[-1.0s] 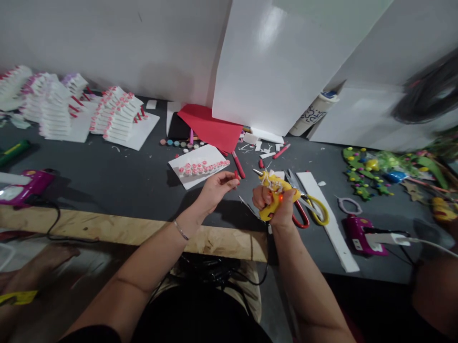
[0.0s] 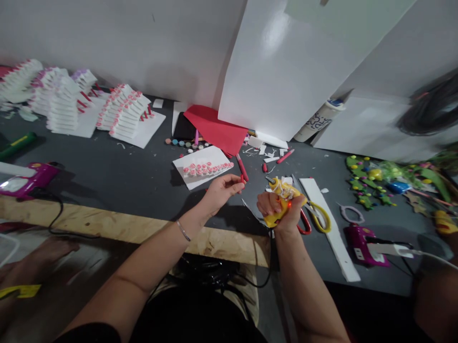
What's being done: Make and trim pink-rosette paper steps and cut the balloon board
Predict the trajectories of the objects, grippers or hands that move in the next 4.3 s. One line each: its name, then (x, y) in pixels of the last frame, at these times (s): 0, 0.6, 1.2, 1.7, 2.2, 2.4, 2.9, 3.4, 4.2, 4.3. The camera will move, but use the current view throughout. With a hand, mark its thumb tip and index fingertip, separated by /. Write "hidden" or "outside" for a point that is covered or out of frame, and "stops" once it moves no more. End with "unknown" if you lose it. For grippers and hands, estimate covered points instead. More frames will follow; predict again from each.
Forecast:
yellow hot glue gun: (281, 196) (291, 182) (277, 184) stops
small red paper piece: (243, 180) (223, 162) (228, 186) (206, 194) (205, 196) (206, 197) (194, 186) (219, 178) (211, 184) (195, 185)
small red paper piece: hidden hidden hidden hidden (221, 188) (226, 185) (222, 183) (229, 176) (225, 182) (225, 181)
left hand: (247, 186)/(244, 185) (228, 165)/(223, 167) (230, 190)/(229, 190) (205, 199)/(206, 199) (203, 200)/(207, 201) (202, 201)/(207, 201) (193, 189)/(195, 189) (220, 181)/(219, 182) (211, 189)/(211, 187) (195, 189)/(196, 187)
right hand: (304, 197)/(279, 214) (277, 183)/(285, 186) (282, 182)/(285, 178) (225, 199)/(224, 199) (224, 190)/(225, 192) (231, 188)/(231, 189) (225, 186)/(224, 186) (228, 180)/(226, 180) (224, 185)/(224, 184) (224, 187)/(224, 186)

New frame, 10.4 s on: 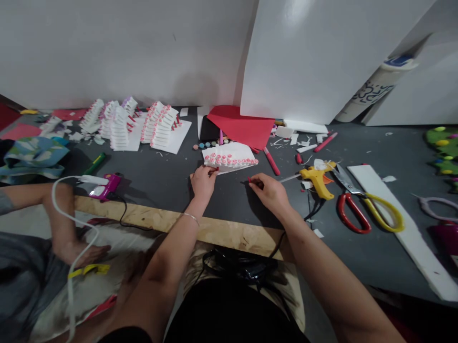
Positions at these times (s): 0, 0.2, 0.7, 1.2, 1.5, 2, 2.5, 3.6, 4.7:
small red paper piece: (250, 180) (250, 180) (250, 177) (242, 183) (239, 184) (242, 184) (228, 172) stops
left hand: (215, 173)/(216, 173) (216, 173)/(216, 172) (211, 173)/(212, 175) (238, 186)/(240, 186) (238, 186)/(238, 188) (208, 173)/(210, 173) (212, 177)/(212, 172) (216, 177)/(219, 173) (216, 178)/(218, 172)
right hand: (252, 185)/(250, 184) (252, 184)/(250, 184) (250, 182)/(248, 182) (240, 189)/(242, 182) (238, 190)/(241, 182) (242, 185)/(242, 185) (227, 177)/(226, 177) (226, 173)/(226, 173) (228, 172)/(228, 172)

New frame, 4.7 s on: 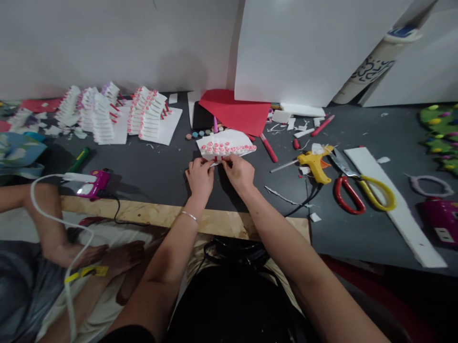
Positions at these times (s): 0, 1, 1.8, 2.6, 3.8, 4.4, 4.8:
scissors with red and yellow handles: (353, 178) (353, 178) (353, 178) (353, 178) hidden (277, 195) (270, 199)
small red paper piece: (223, 159) (223, 159) (223, 158) (222, 165) (229, 168) (236, 173) (241, 178)
left hand: (212, 169)/(214, 163) (212, 168)/(214, 163) (212, 168)/(214, 163) (219, 168)/(223, 160) (229, 172)/(226, 176) (236, 176)/(236, 176) (241, 181)/(238, 181)

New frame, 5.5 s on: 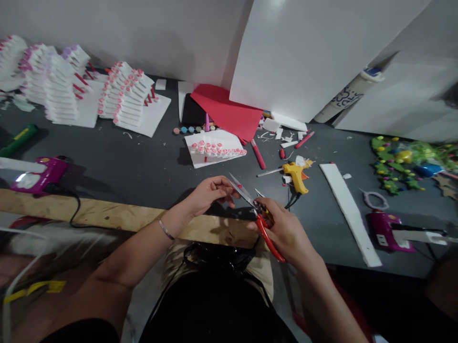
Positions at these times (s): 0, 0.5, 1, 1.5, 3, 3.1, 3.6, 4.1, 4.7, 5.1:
scissors with red and yellow handles: (258, 212) (261, 216) (320, 189) (323, 193) stops
small red paper piece: (236, 187) (237, 191) (232, 185) (230, 185) (215, 162) stops
left hand: (237, 191)/(233, 191) (239, 194)/(234, 194) (234, 184)/(232, 189) (234, 192)/(229, 189) (195, 171)/(198, 166) stops
right hand: (252, 219)/(252, 205) (252, 220)/(253, 212) (311, 196)/(322, 186) (279, 189)/(277, 182) (214, 164)/(214, 165) stops

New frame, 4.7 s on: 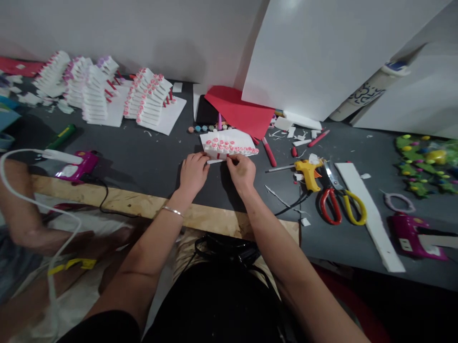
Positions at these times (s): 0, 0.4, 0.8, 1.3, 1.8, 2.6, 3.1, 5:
scissors with red and yellow handles: (338, 191) (338, 191) (338, 191) (338, 191) (338, 191) (338, 191) (338, 191) (354, 192)
small red paper piece: (228, 157) (228, 159) (229, 157) (228, 157) (228, 157) (228, 157) (228, 158) (228, 169)
left hand: (208, 166)/(211, 161) (207, 166)/(211, 161) (207, 166)/(210, 161) (206, 166)/(209, 160) (206, 166)/(209, 160) (207, 166)/(210, 160) (207, 166)/(210, 159) (228, 172)/(227, 172)
right hand: (229, 158)/(227, 159) (228, 159)/(226, 161) (229, 159)/(226, 160) (227, 160)/(226, 161) (228, 159)/(226, 161) (228, 159)/(226, 161) (228, 159)/(226, 160) (347, 192)/(353, 183)

